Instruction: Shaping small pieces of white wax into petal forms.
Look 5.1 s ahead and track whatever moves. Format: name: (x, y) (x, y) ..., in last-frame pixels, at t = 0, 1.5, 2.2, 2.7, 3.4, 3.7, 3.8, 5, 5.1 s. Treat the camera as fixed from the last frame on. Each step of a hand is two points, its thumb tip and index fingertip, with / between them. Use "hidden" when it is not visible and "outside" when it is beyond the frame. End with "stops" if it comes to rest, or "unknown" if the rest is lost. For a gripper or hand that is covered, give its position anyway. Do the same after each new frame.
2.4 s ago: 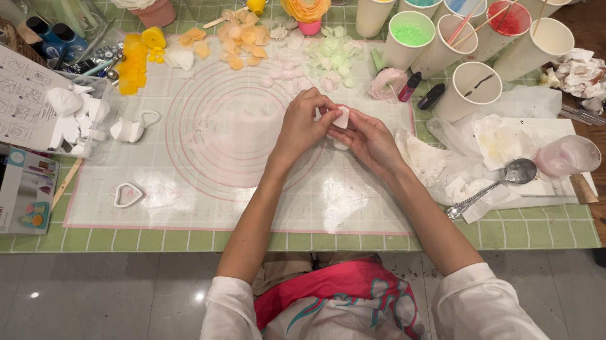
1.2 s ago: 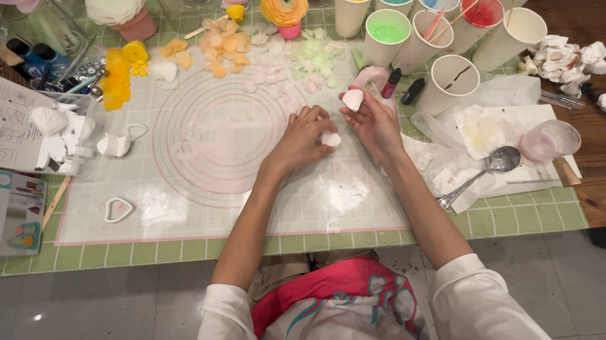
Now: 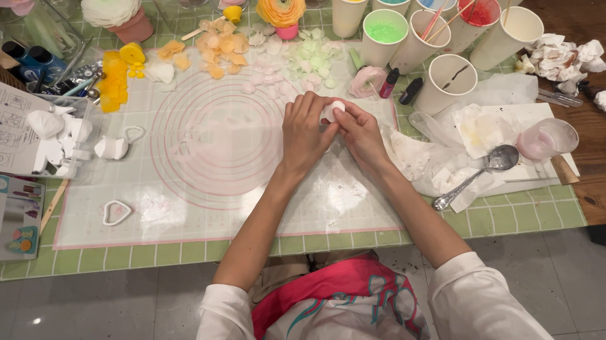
small white petal cutter: hidden (318, 149) (318, 149) (318, 149) (318, 149) (318, 149) (318, 149) (214, 135) (215, 137)
white concave petal mold half: (337, 110) (331, 113) (331, 115) (340, 104) (340, 109) (353, 94) (354, 94) (288, 126) (279, 126)
white convex petal mold half: (329, 112) (331, 109) (329, 112) (310, 101) hidden hidden hidden (376, 126) (376, 126)
thin pale wax petal: hidden hidden hidden (340, 103) (334, 111) (266, 95) hidden hidden hidden
left hand: (339, 126)/(332, 102) (325, 106)/(327, 97) (326, 119)/(325, 109) (309, 106)/(310, 94) (325, 112)/(326, 107) (263, 88)/(264, 87) (257, 88)/(257, 87) (228, 133)/(216, 126) (229, 134)/(218, 127)
right hand: (340, 110)/(329, 101) (341, 110)/(328, 96) (333, 122)/(328, 111) (350, 105)/(338, 95) (344, 115)/(340, 106) (359, 99)/(352, 92) (358, 98)/(352, 89) (267, 127)/(268, 127) (257, 130)/(257, 126)

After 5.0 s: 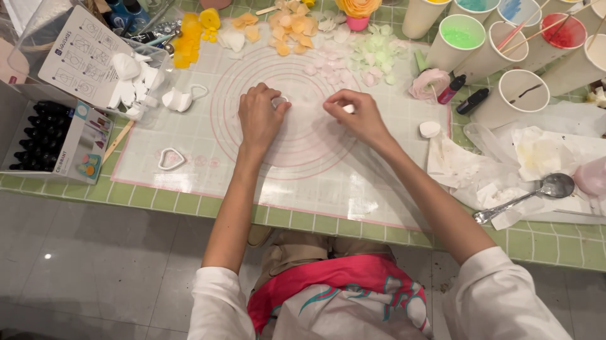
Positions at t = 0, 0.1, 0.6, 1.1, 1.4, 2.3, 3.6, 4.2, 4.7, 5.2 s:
small white petal cutter: (279, 101) (280, 104) (280, 101) (281, 101) (284, 98) (291, 95) (361, 77) (393, 96) (385, 89) (395, 119)
white concave petal mold half: (347, 109) (339, 107) hidden hidden hidden hidden (390, 97) (426, 110) (422, 115) (409, 118)
thin pale wax petal: hidden hidden hidden hidden hidden hidden (358, 77) (394, 97) (413, 92) (403, 93)
left hand: (287, 105)/(278, 96) (287, 106)/(279, 97) (280, 107)/(277, 93) (281, 104)/(275, 99) (280, 100)/(278, 98) (284, 106)/(291, 89) (355, 78)/(362, 66) (394, 96)/(395, 88) (383, 84)/(389, 79) (398, 93)/(398, 95)
right hand: (327, 106)/(327, 106) (317, 106)/(318, 103) (283, 112)/(286, 94) (285, 112)/(292, 98) (283, 112)/(293, 99) (299, 113)/(297, 90) (365, 90)/(365, 69) (403, 102)/(403, 86) (423, 96)/(416, 101) (416, 100)/(402, 102)

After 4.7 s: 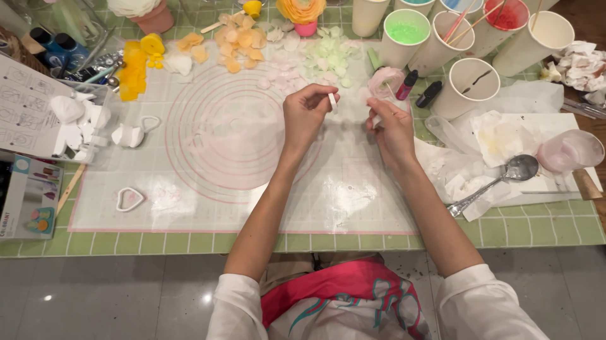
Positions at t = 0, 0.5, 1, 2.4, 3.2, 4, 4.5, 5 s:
small white petal cutter: (332, 102) (353, 126) stops
white concave petal mold half: (376, 120) (363, 125) (349, 120) (414, 86) (380, 102) (379, 105) (376, 101) (368, 100)
white convex petal mold half: (392, 128) (392, 128) (392, 128) (390, 122) (376, 103) (379, 103) (375, 99) (364, 101)
thin pale wax petal: (363, 98) (352, 102) (349, 118) (414, 85) hidden hidden hidden hidden
left hand: (330, 95)/(336, 89) (347, 103)/(348, 105) (347, 120)/(342, 120) (388, 136)/(397, 113) (370, 113)/(386, 89) (373, 102)/(375, 98) (368, 95)/(371, 92) (357, 90)/(360, 88)
right hand: (373, 102)/(368, 107) (366, 107)/(354, 110) (359, 111)/(340, 108) (433, 83)/(418, 72) (391, 94)/(376, 90) (381, 103)/(375, 96) (380, 100)/(370, 91) (376, 103)/(367, 90)

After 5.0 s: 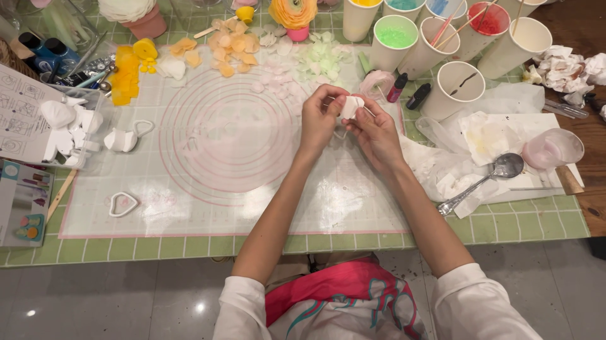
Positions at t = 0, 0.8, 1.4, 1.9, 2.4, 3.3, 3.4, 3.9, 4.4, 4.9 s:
small white petal cutter: (340, 132) (340, 132) (340, 132) (341, 132) (295, 116) (238, 131) (238, 130) (241, 133) (241, 131) (245, 127)
white concave petal mold half: (353, 107) (359, 107) (377, 92) (394, 96) (373, 113) hidden hidden hidden hidden hidden
white convex petal mold half: (348, 108) (356, 122) (361, 132) stops
thin pale wax petal: hidden (355, 107) (300, 80) hidden hidden hidden hidden hidden hidden hidden
left hand: (342, 96)/(344, 94) (348, 101)/(351, 94) (298, 71)/(299, 70) (339, 126)/(341, 111) (300, 123)/(297, 105) (249, 137)/(238, 111) (248, 137)/(238, 111) (236, 137)/(239, 127) (241, 132)/(239, 127) (243, 133)/(241, 126)
right hand: (360, 109)/(352, 96) (366, 108)/(358, 100) (391, 91)/(376, 88) (408, 94)/(392, 83) (378, 103)/(371, 99) (251, 133)/(246, 121) (251, 133)/(250, 122) (250, 140)/(252, 125) (249, 137)/(252, 124) (250, 133)/(254, 126)

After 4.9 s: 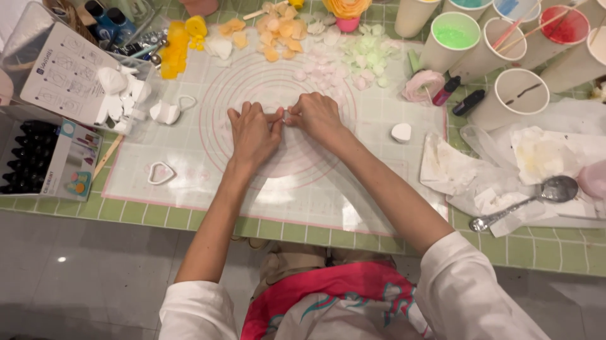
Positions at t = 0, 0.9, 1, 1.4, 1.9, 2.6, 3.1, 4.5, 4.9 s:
small white petal cutter: (285, 116) (285, 118) (283, 118) (277, 106) (360, 100) (379, 94) (376, 104) (368, 136) (368, 136)
white concave petal mold half: hidden hidden hidden (333, 123) hidden hidden (406, 120) (388, 113) (383, 112)
thin pale wax petal: hidden hidden hidden hidden (360, 99) (380, 96) (381, 105) (387, 112) (383, 111)
left hand: (281, 122)/(279, 115) (289, 127)/(286, 111) (287, 128)/(287, 111) (279, 113)/(277, 107) (359, 100)/(362, 92) (378, 94)/(378, 89) (377, 98)/(383, 92) (383, 112)/(380, 110) (384, 110)/(378, 106)
right hand: (287, 123)/(291, 116) (299, 131)/(301, 110) (300, 131)/(302, 109) (314, 132)/(315, 116) (367, 112)/(368, 92) (391, 106)/(389, 96) (385, 113)/(379, 109) (404, 105)/(382, 99) (397, 107)/(381, 95)

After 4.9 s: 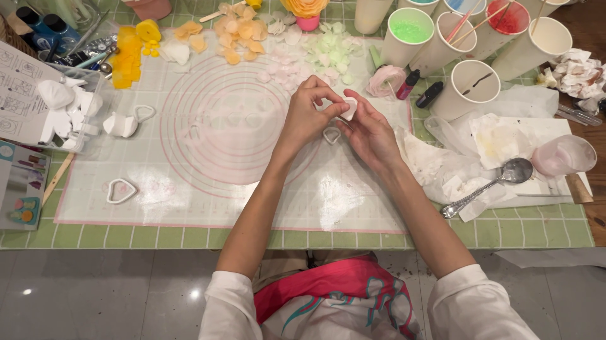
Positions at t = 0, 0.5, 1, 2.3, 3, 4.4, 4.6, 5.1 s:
white concave petal mold half: (348, 109) (348, 108) (352, 104) (361, 104) (365, 104) (370, 92) (372, 93) (363, 101)
white convex petal mold half: hidden hidden hidden (361, 103) (365, 100) (349, 96) (365, 137) (377, 154)
thin pale wax petal: (347, 108) (348, 108) (351, 104) hidden hidden (370, 91) (372, 92) (357, 100)
left hand: (348, 107)/(342, 103) (349, 105)/(345, 102) (349, 100)/(343, 97) (357, 116)/(370, 90) (370, 105)/(368, 92) (353, 104)/(350, 87) (367, 130)/(363, 110) (358, 101)/(354, 93)
right hand: (362, 103)/(345, 91) (361, 103)/(344, 92) (357, 105)/(345, 94) (389, 88)/(361, 92) (368, 104)/(361, 91) (378, 94)/(372, 78) (383, 94)/(372, 82) (368, 101)/(362, 91)

